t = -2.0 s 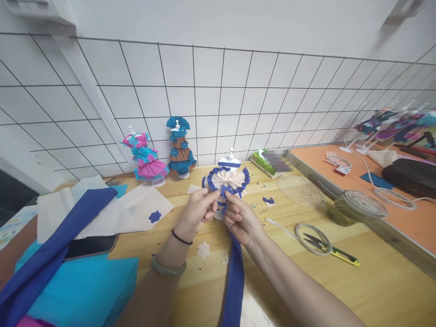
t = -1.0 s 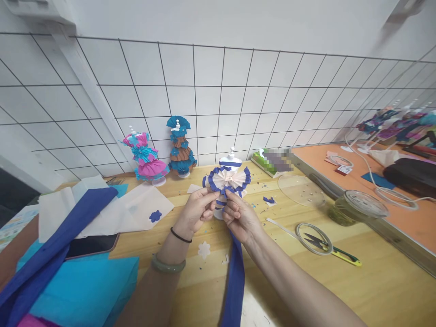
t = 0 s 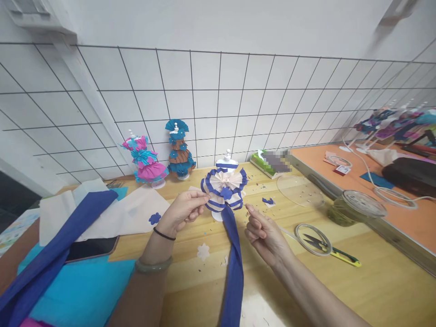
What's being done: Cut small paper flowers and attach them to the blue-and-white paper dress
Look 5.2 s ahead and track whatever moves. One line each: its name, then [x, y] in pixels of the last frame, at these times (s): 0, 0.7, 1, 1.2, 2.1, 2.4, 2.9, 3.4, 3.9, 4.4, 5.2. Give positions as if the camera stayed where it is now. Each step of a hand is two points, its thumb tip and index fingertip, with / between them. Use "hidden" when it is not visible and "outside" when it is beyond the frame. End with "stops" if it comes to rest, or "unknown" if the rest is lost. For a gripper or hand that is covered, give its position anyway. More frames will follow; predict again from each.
left hand: [211, 198]/[210, 201] [152, 205]/[150, 207] [154, 217]/[152, 213] [159, 210]/[154, 214] [209, 220]/[206, 217] [223, 219]/[218, 215] [223, 216]/[220, 217] [221, 213]/[223, 206] [219, 210]/[221, 211] [211, 205]/[215, 207] [208, 205]/[211, 208]
right hand: [250, 208]/[251, 211] [280, 225]/[281, 237] [275, 227]/[275, 238] [274, 229]/[275, 240] [277, 239]/[280, 264] [269, 239]/[268, 259] [234, 213]/[233, 212] [235, 208]/[236, 213] [236, 207]/[237, 208] [238, 209]/[238, 209] [238, 216]/[237, 212]

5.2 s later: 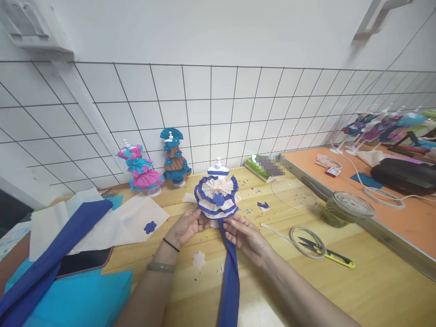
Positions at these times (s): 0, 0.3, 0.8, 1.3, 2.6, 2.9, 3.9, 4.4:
blue-and-white paper dress on mannequin: [217, 193] [218, 192] [218, 192] [218, 190] [218, 192] [218, 192] [226, 190] [224, 193]
left hand: [202, 211]/[206, 214] [203, 223]/[204, 223] [211, 202]/[209, 202] [216, 203]/[212, 208] [214, 208]/[215, 208] [197, 205]/[199, 209] [228, 159]/[221, 158] [229, 161]/[225, 159]
right hand: [232, 221]/[231, 217] [243, 225]/[243, 219] [233, 226]/[228, 209] [224, 220]/[218, 200] [242, 237]/[233, 215] [269, 253]/[258, 232] [283, 282]/[266, 268] [287, 280]/[271, 273]

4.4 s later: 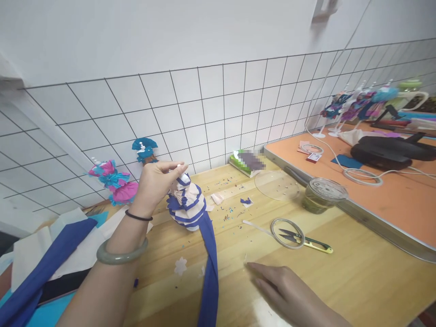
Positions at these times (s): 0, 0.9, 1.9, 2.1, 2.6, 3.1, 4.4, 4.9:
left hand: [187, 168]/[186, 166] [185, 167]/[178, 172] [180, 165]/[180, 166] [178, 165]/[178, 168] [179, 163]/[180, 167] [178, 163]/[179, 167] [179, 165]/[180, 161] [162, 173]/[159, 165]
right hand: [258, 278]/[246, 272] [257, 279]/[248, 281] [255, 279]/[249, 286] [249, 277]/[240, 274] [207, 209]/[202, 209] [195, 196]/[202, 208] [257, 217]/[254, 217] [275, 201]/[270, 198]

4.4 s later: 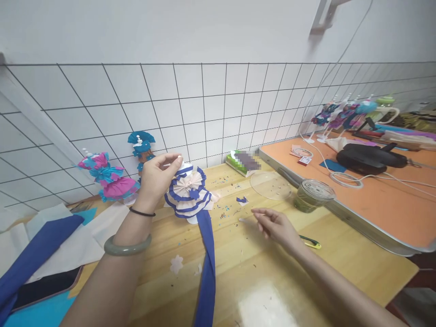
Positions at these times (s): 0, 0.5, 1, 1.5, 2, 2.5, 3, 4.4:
thin roll of double-sided tape: [282, 230] [282, 230] [278, 230] [284, 230] [272, 231] [261, 231] [258, 234] [257, 234]
small piece of double-sided tape: hidden hidden hidden hidden [239, 238] [237, 242] [240, 243] [240, 252]
left hand: [183, 160]/[182, 156] [165, 167]/[161, 160] [168, 197]/[167, 192] [235, 239]/[235, 253] [239, 238]/[239, 245] [240, 246]/[238, 247] [242, 247]/[240, 248] [238, 244]/[231, 232]
right hand: [255, 214]/[251, 215] [271, 200]/[265, 197] [283, 232]/[278, 234] [250, 222]/[250, 227] [251, 238]/[245, 237] [247, 246]/[238, 242] [251, 238]/[248, 236] [245, 246]/[240, 253]

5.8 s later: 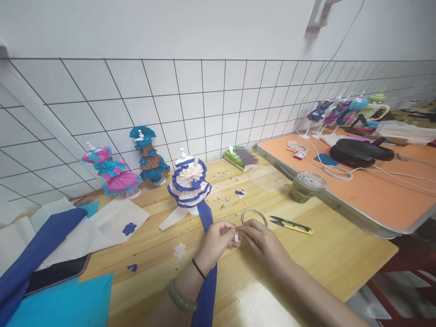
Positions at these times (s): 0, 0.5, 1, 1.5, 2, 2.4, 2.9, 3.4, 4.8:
yellow-and-black thread snips: [292, 224] [292, 224] [294, 226] [256, 231] [249, 231] [249, 231] [252, 233] [277, 225] [273, 231]
small piece of double-sided tape: [236, 237] [235, 236] [235, 234] [236, 235] [236, 237] [237, 237] [237, 240] [237, 238] [240, 228]
right hand: [244, 234]/[235, 231] [252, 226]/[245, 214] [302, 233]/[290, 227] [252, 234]/[253, 241] [246, 234]/[246, 242] [246, 232]/[247, 241] [249, 235]/[248, 241] [274, 229]/[270, 229] [274, 234]/[268, 226]

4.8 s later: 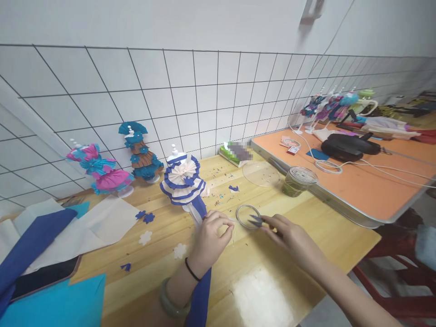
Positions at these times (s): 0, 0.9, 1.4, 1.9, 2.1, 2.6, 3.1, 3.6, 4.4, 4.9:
yellow-and-black thread snips: [266, 225] [287, 221] stops
small piece of double-sided tape: [233, 223] [229, 216] [227, 212] [227, 211] [227, 211] [226, 211] [226, 211] [229, 214] [212, 214] [210, 204]
left hand: [230, 226]/[234, 230] [228, 220]/[229, 223] [226, 217]/[230, 217] [226, 216]/[231, 213] [226, 217]/[231, 212] [226, 218]/[231, 212] [226, 217]/[232, 214] [224, 215]/[226, 211] [193, 185]/[190, 191] [189, 183]/[187, 192]
right hand: [266, 228]/[261, 220] [233, 220]/[229, 218] [233, 218]/[225, 214] [234, 215]/[228, 214] [233, 216]/[227, 213] [233, 216]/[225, 211] [231, 218]/[222, 211] [234, 210]/[234, 223] [219, 217]/[211, 219] [213, 205]/[211, 211]

